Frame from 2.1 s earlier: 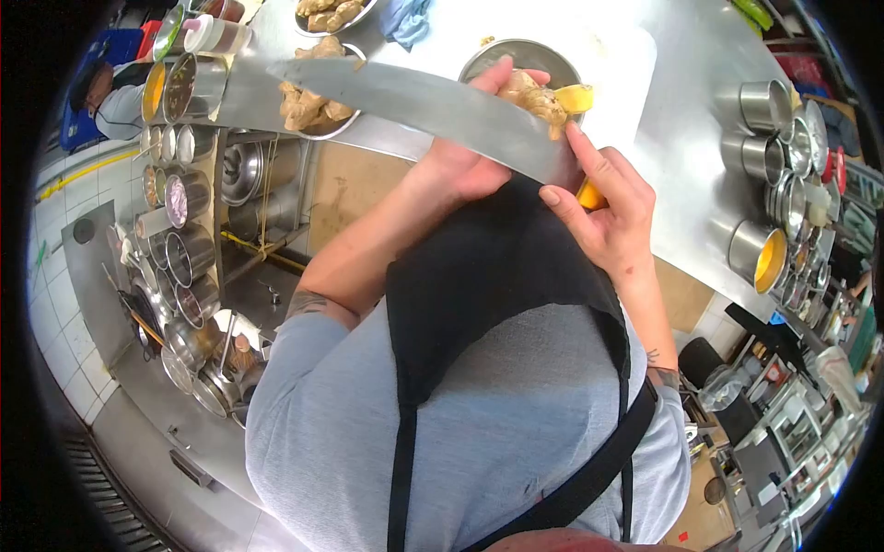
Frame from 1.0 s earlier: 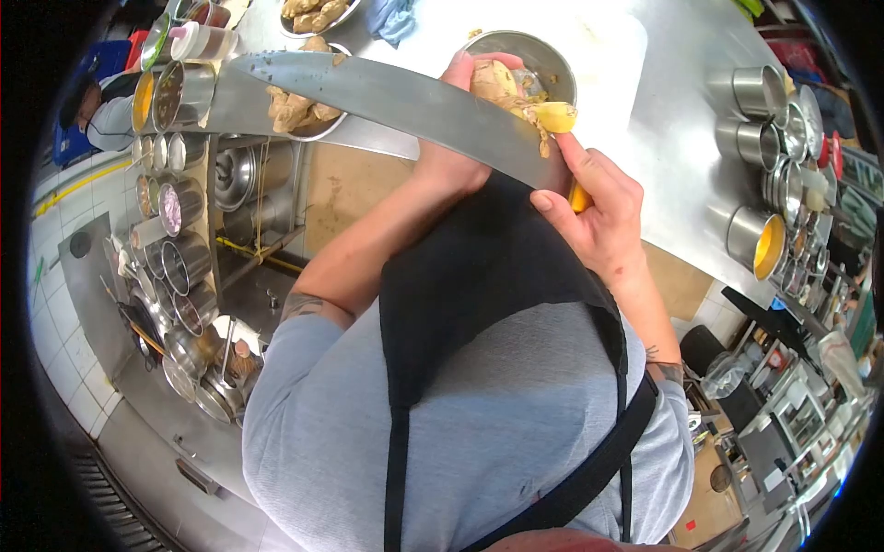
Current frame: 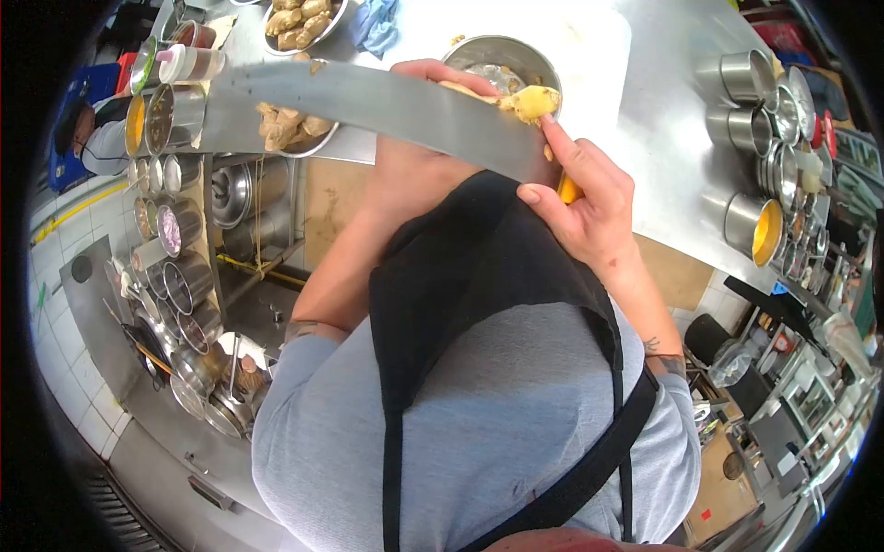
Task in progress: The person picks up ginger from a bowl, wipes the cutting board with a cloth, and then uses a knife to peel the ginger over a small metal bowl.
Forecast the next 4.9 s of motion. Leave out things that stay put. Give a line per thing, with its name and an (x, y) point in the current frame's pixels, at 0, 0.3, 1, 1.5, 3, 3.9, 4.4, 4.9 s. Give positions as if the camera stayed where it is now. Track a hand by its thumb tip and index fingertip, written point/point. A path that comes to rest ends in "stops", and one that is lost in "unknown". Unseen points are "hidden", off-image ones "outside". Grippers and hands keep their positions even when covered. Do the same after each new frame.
large knife with yellow handle: (421, 113) (554, 64) (453, 130) (528, 63) (593, 82) (595, 93) (568, 94) (535, 88)
piece of ginger root: (506, 101) (489, 112) (497, 99) (484, 108) (496, 101) (515, 122) (501, 117) (520, 166)
left hand: (502, 139)/(457, 69) (493, 133)/(473, 84) (497, 139)/(482, 82) (491, 122)/(485, 86) (474, 111)/(510, 75) (528, 170)/(533, 89) (530, 164)/(521, 85) (533, 223)/(537, 125)
right hand: (513, 193)/(544, 116) (560, 155)/(566, 107) (548, 193)/(559, 129) (547, 151)/(570, 98) (621, 132)/(569, 120) (625, 143)/(604, 160) (613, 143)/(599, 97) (585, 153)/(587, 101)

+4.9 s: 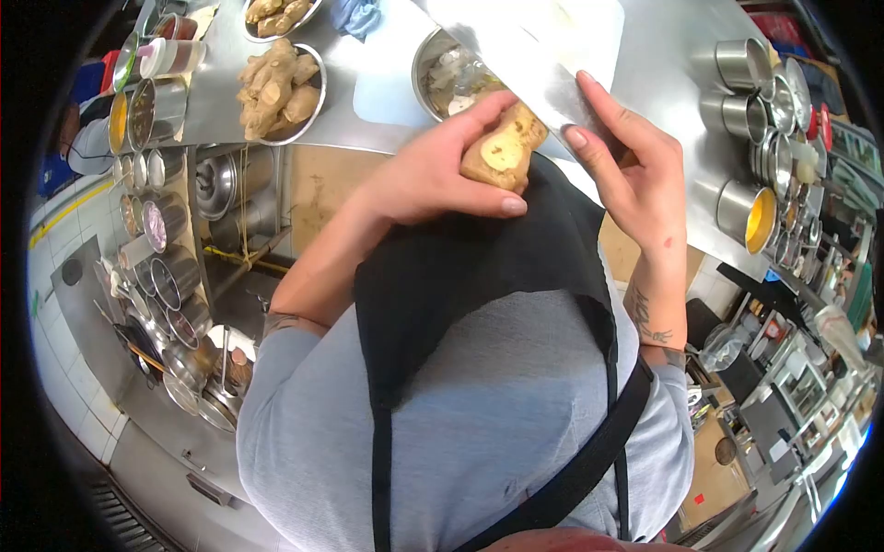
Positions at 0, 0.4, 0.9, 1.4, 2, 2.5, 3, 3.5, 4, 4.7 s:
large knife with yellow handle: (522, 66) (493, 72) (617, 91) (623, 84) (428, 139) (415, 170) (419, 201) (434, 162) (429, 144) (441, 150)
piece of ginger root: (506, 148) (504, 159) (483, 104) (486, 105) (481, 81) (464, 96) (462, 127) (470, 113) stops
left hand: (520, 208)/(524, 105) (527, 214)/(533, 127) (497, 145)/(499, 74) (444, 79)/(510, 79) (444, 61)/(511, 71) (410, 79)/(482, 75) (417, 110)/(475, 112) (429, 97)/(471, 124) (440, 91)/(475, 117) (443, 104)/(475, 126)
right hand: (576, 134)/(578, 80) (550, 144)/(554, 85) (611, 98)/(604, 100) (590, 155)/(611, 94) (487, 179)/(512, 90) (475, 193)/(497, 103) (481, 218)/(495, 136) (493, 189)/(517, 119) (497, 171)/(520, 103) (508, 172)/(530, 111)

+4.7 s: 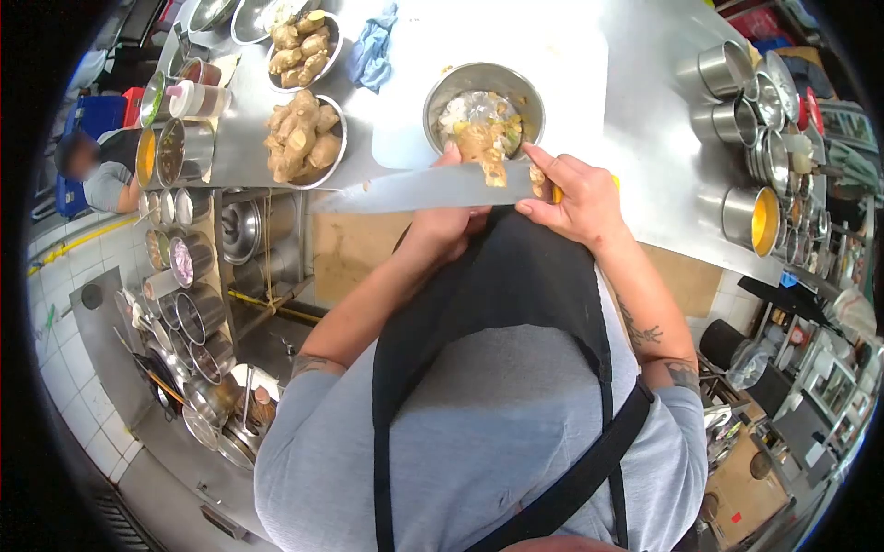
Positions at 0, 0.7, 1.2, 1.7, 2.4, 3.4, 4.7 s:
large knife with yellow handle: (453, 186) (456, 178) (454, 140) (672, 187) (647, 256) (607, 289) (446, 171)
piece of ginger root: (477, 146) (476, 145) (477, 153) (475, 156) (524, 152) (522, 142) (476, 130)
left hand: (452, 145)/(481, 163) (451, 144)/(483, 162) (451, 137)/(493, 151) (452, 113)/(509, 154) (520, 111)/(546, 163) (512, 102)/(543, 154) (431, 116)/(498, 116)
right hand: (513, 202)/(527, 145) (513, 200)/(528, 143) (518, 178)/(519, 137) (671, 205)/(660, 216) (637, 258)/(622, 273) (600, 289)/(585, 299) (507, 200)/(519, 130)

